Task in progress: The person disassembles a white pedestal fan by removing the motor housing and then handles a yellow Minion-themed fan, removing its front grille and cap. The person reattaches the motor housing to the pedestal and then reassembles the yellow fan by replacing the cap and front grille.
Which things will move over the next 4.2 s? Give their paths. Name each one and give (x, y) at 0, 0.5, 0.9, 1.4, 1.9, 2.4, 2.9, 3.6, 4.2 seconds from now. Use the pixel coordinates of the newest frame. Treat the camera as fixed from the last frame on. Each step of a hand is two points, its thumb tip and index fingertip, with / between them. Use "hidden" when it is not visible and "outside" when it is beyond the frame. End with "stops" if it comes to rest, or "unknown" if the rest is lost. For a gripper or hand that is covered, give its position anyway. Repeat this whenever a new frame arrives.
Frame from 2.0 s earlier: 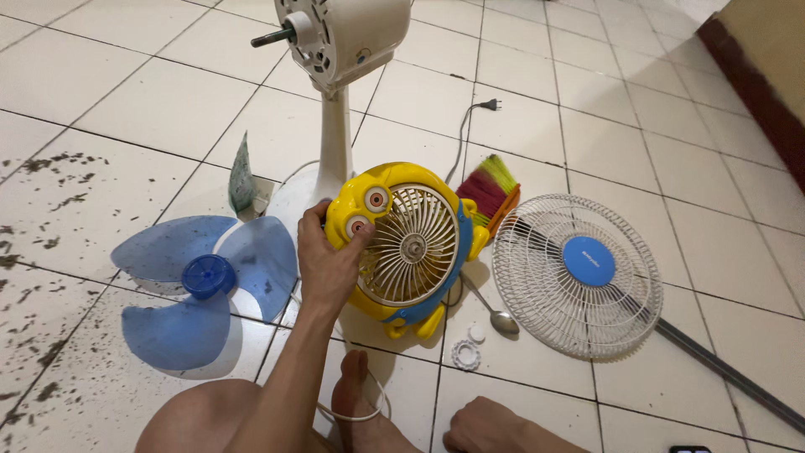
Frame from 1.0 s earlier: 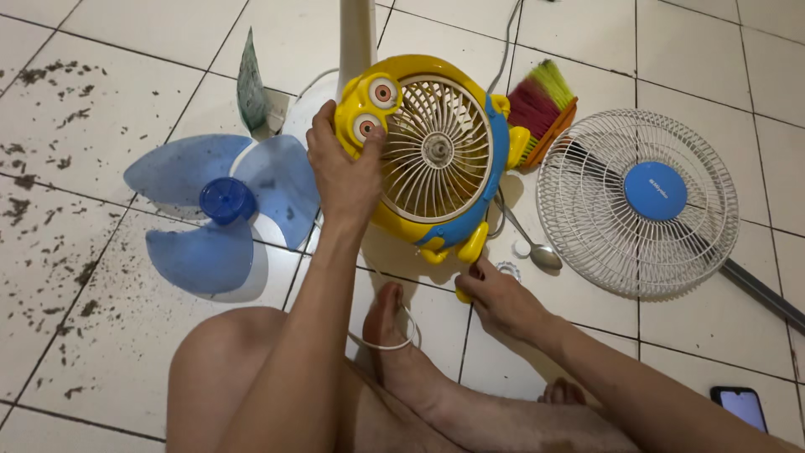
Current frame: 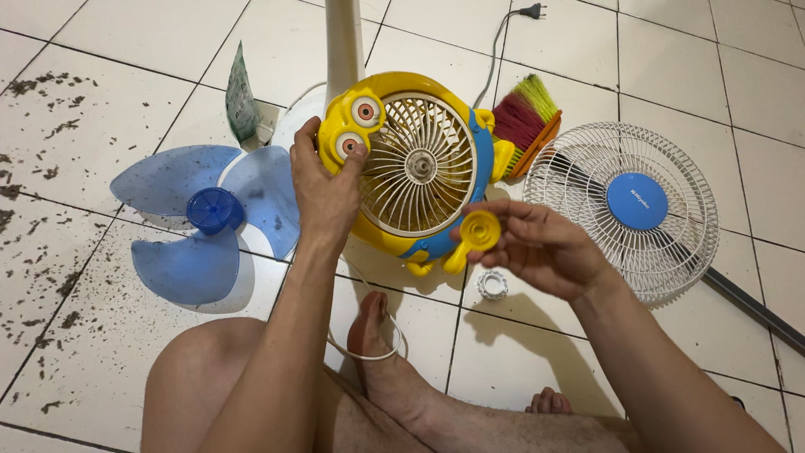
yellow Minion fan: (414, 167) (419, 167) (428, 169) (421, 182) (425, 185) (426, 181) (424, 179) (423, 174) (433, 174)
small yellow cap: (479, 230) (451, 173) (443, 177) (442, 193) (443, 196) (447, 193) (447, 191) (449, 186) (457, 181)
left hand: (360, 148)/(316, 122) (370, 149)/(328, 116) (384, 154)/(342, 116) (385, 150)/(362, 144) (392, 154)/(375, 152) (396, 155)/(378, 151) (399, 157)/(382, 149) (397, 154)/(374, 140) (420, 205)/(358, 113)
right hand: (517, 222)/(474, 209) (447, 191)/(457, 157) (438, 195)/(449, 167) (439, 211)/(445, 181) (438, 215)/(449, 193) (441, 186)/(452, 210) (441, 186)/(461, 205) (445, 198)/(466, 180) (452, 191)/(465, 176)

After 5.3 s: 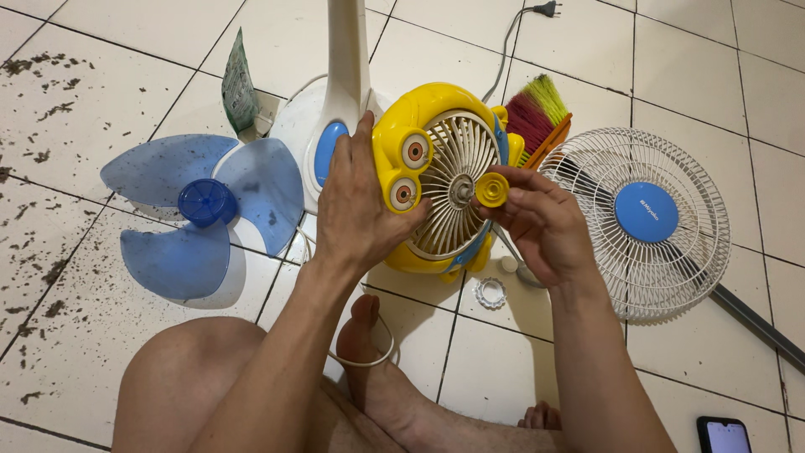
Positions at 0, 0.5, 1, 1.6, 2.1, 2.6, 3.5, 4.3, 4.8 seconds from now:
small yellow cap: (492, 190) (466, 191) (467, 190) (463, 193) stops
right hand: (514, 192)/(496, 173) (461, 205)/(471, 180) (462, 201)/(475, 181) (457, 212)/(457, 190) (465, 204)/(468, 176) (462, 201)/(459, 179) (455, 203)/(469, 174) (468, 209)/(454, 181) (458, 201)/(468, 166)

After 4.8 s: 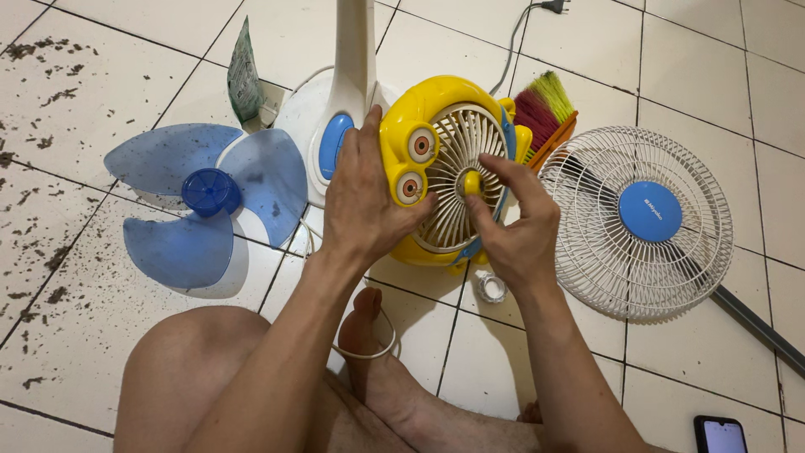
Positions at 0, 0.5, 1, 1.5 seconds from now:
right hand: (468, 196)/(480, 161) (467, 204)/(470, 176) (465, 201)/(468, 173) (466, 174)/(488, 205)

